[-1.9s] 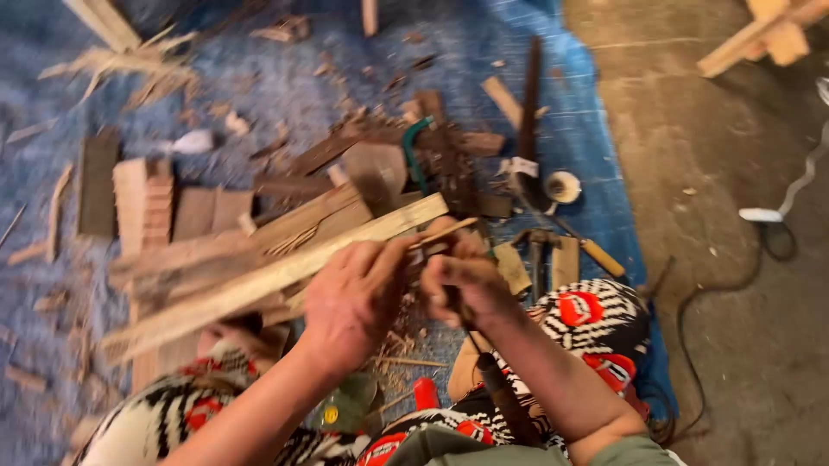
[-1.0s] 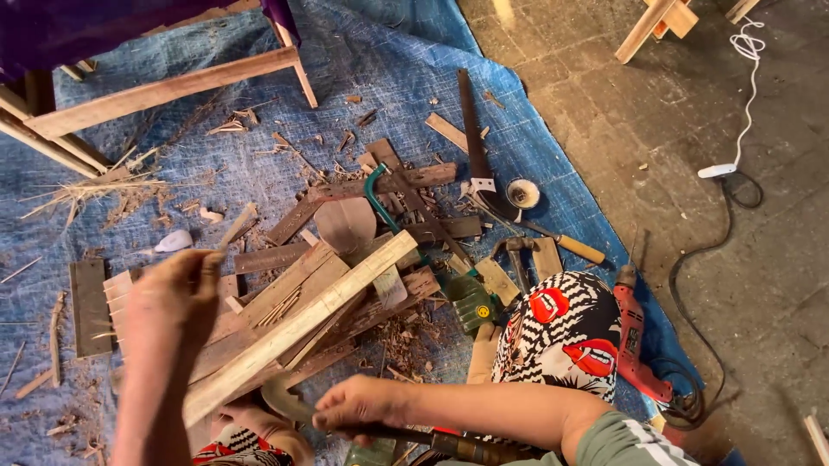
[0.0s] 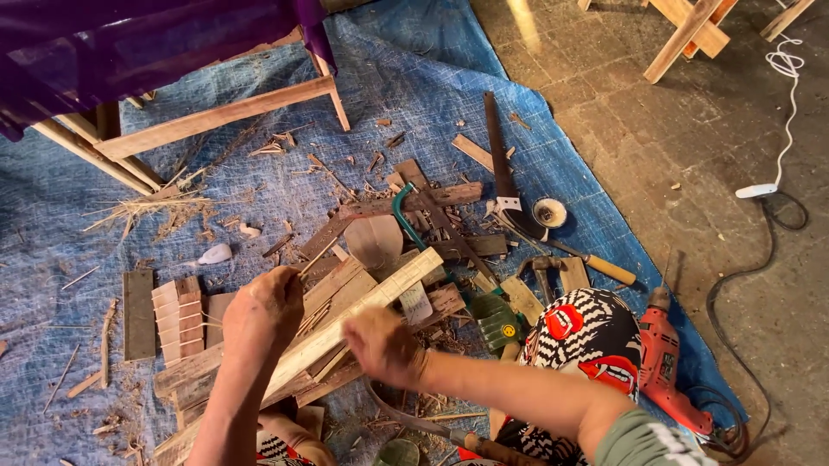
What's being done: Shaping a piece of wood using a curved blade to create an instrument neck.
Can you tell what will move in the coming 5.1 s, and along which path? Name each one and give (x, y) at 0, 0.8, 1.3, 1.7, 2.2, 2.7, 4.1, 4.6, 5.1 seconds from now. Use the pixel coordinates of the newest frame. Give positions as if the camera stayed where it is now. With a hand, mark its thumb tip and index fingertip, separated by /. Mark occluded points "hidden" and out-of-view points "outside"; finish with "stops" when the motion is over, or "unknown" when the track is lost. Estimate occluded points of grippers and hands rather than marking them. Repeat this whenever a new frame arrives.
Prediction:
small thin wooden stick: (317, 258) (355, 280) (354, 280) (353, 281) (370, 279) (393, 318) (388, 300) stops
left hand: (292, 275)/(295, 299) (345, 284)/(344, 289) (340, 287)/(345, 288) (346, 296)/(343, 295) (359, 291)/(358, 292) (384, 329)/(388, 337) (379, 310)/(371, 315) stops
right hand: (347, 332)/(353, 340) (363, 280)/(366, 282) (367, 279)/(366, 283) (361, 276)/(361, 279) (372, 275)/(372, 276) (407, 302)/(411, 322) (402, 300)/(390, 300) (389, 295)/(377, 297) (387, 293)/(372, 296)

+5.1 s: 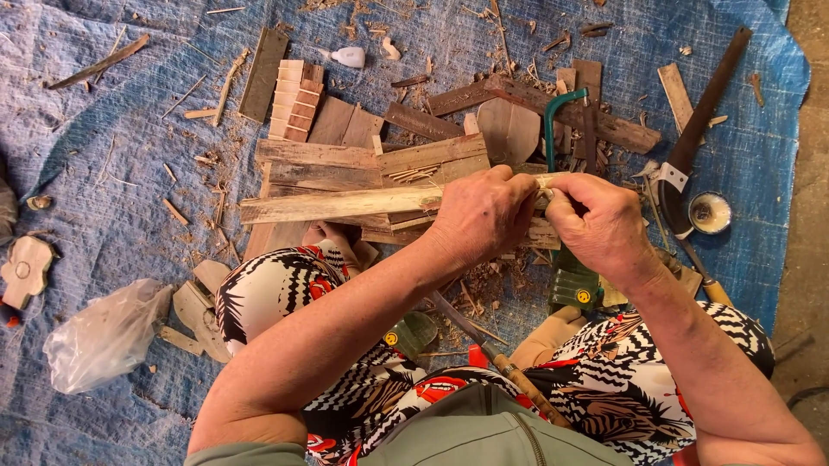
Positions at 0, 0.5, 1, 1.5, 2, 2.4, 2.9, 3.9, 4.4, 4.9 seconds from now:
curved billhook knife with wooden handle: (479, 340) (479, 340) (479, 340) (479, 340) (479, 340) (465, 313) (549, 286) (599, 277) (593, 273) (586, 271)
small thin wooden stick: (544, 192) (535, 193) (550, 195) (560, 181) (551, 159) (542, 136) (528, 99) (569, 149) (562, 155) (555, 161)
left hand: (532, 198)/(525, 196) (523, 191)/(516, 199) (524, 197)/(536, 203) (538, 202)/(544, 193) (524, 156)/(530, 122) (547, 142)/(559, 112) (506, 117)/(513, 106) (546, 158)/(557, 147) (545, 159)/(553, 149) (533, 166)/(548, 147)
right hand: (558, 188)/(541, 181) (545, 189)/(531, 185) (578, 194)/(555, 205) (584, 178)/(570, 167) (475, 238)/(474, 237) (447, 310)/(445, 272) (531, 204)/(523, 168) (586, 222)/(573, 144) (584, 220)/(572, 151) (569, 211)/(562, 147)

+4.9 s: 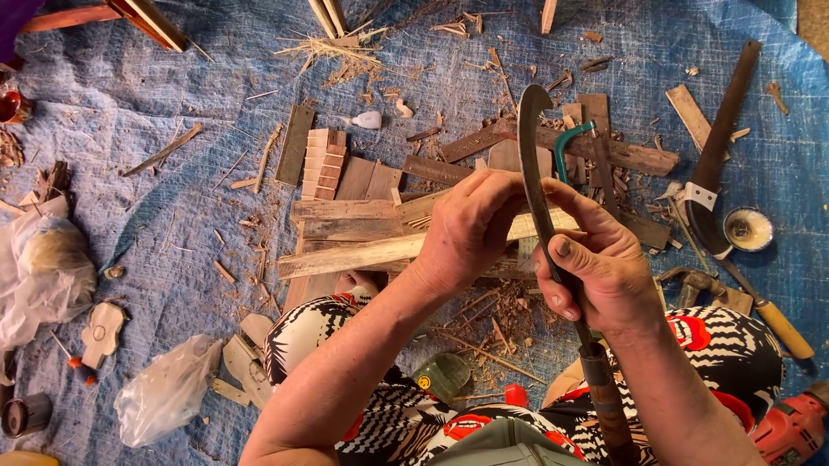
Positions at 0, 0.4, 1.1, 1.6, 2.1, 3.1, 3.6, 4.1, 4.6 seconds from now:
curved billhook knife with wooden handle: (576, 307) (578, 299) (591, 308) (585, 309) (582, 312) (568, 313) (572, 311) (561, 308) (522, 321)
small thin wooden stick: (543, 196) (540, 200) (550, 190) (552, 188) (550, 185) (546, 191) (553, 199) (545, 192) (515, 207)
left hand: (523, 202)/(532, 185) (536, 208)/(548, 207) (541, 204)/(548, 189) (542, 199)/(546, 186) (548, 208)/(546, 179) (541, 202)/(540, 191) (544, 204)/(547, 193) (525, 189)/(536, 179) (508, 182)/(526, 191)
right hand: (559, 246)/(549, 182) (574, 226)/(562, 190) (607, 239)/(567, 177) (599, 236)/(568, 187) (609, 239)/(563, 178) (600, 245)/(559, 186) (602, 241)/(571, 199) (581, 240)/(560, 187) (517, 278)/(513, 204)

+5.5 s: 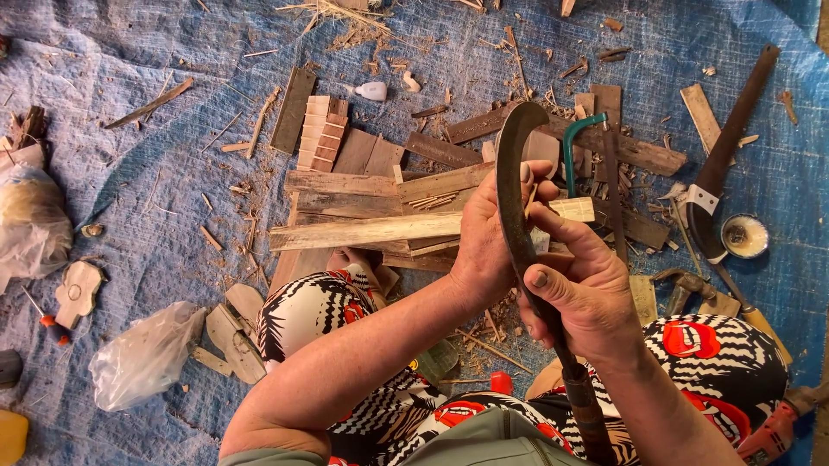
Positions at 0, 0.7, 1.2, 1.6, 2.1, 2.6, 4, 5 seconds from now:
curved billhook knife with wooden handle: (553, 321) (565, 311) (554, 321) (554, 321) (553, 324) (556, 321) (593, 305) (593, 304)
small thin wooden stick: (532, 195) (551, 222) (540, 197) (539, 198) (541, 201) (542, 202) (584, 188) (580, 189)
left hand: (526, 180)/(547, 167) (537, 189)/(561, 184) (528, 156)/(565, 170) (529, 160)/(570, 174) (525, 164)/(570, 179) (528, 169)/(564, 183) (556, 205)/(565, 187) (554, 207)/(561, 191)
right hand: (537, 278)/(535, 211) (555, 250)/(558, 228) (537, 266)/(550, 207) (536, 268)/(555, 199) (534, 278)/(565, 182) (539, 273)/(574, 178) (592, 244)/(602, 170) (588, 243)/(592, 169)

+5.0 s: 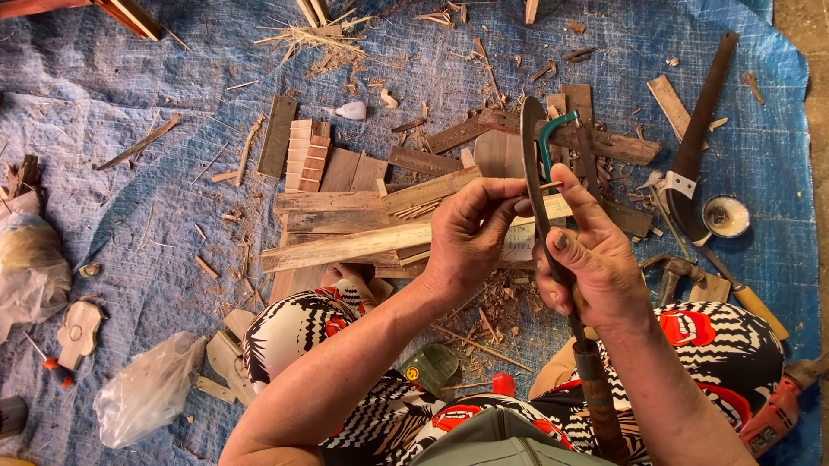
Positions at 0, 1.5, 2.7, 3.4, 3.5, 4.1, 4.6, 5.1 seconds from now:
curved billhook knife with wooden handle: (571, 298) (583, 295) (587, 306) (583, 304) (583, 304) (597, 305) (586, 307) (581, 308)
small thin wooden stick: (545, 188) (523, 189) (541, 197) (542, 194) (542, 193) (542, 190) (546, 206) (541, 203)
left hand: (524, 208)/(528, 192) (499, 173)/(507, 160) (542, 207)/(543, 196) (535, 198)/(539, 189) (534, 197)/(540, 190) (542, 205)/(542, 184) (554, 214)/(543, 194) (546, 207)/(538, 199)
right hand: (557, 239)/(558, 168) (581, 220)/(552, 178) (599, 235)/(551, 189) (595, 233)/(554, 188) (593, 232)/(554, 187) (613, 229)/(562, 187) (597, 233)/(552, 190) (591, 236)/(553, 194)

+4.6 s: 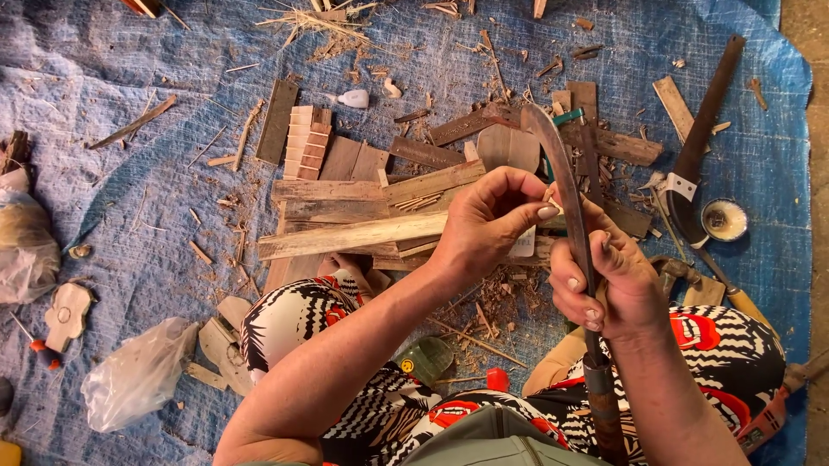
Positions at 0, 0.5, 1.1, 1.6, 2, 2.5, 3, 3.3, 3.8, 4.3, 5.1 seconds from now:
curved billhook knife with wooden handle: (591, 304) (585, 305) (587, 306) (587, 305) (586, 298) (550, 318) (551, 317) (558, 302) (563, 294) (568, 286) (600, 297)
small thin wooden stick: (553, 203) (548, 200) (552, 198) (555, 203) (550, 196) (533, 195) (530, 199) (536, 209) (548, 184) (557, 189) (567, 212)
left hand: (561, 211)/(550, 191) (553, 204)/(546, 196) (546, 204)/(555, 207) (555, 215)/(560, 218) (532, 181)/(538, 207) (533, 184)/(540, 196) (522, 186)/(532, 190) (534, 187)/(542, 201) (546, 171)/(556, 183) (546, 180)/(562, 190) (559, 215)/(567, 219)
right hand: (604, 231)/(561, 187) (598, 234)/(561, 191) (601, 237)/(574, 212) (595, 239)/(573, 217) (592, 230)/(579, 201) (532, 255)/(536, 216) (537, 238)/(529, 222) (554, 234)/(544, 223) (550, 240)/(550, 191) (559, 225)/(563, 185) (596, 219)/(595, 197)

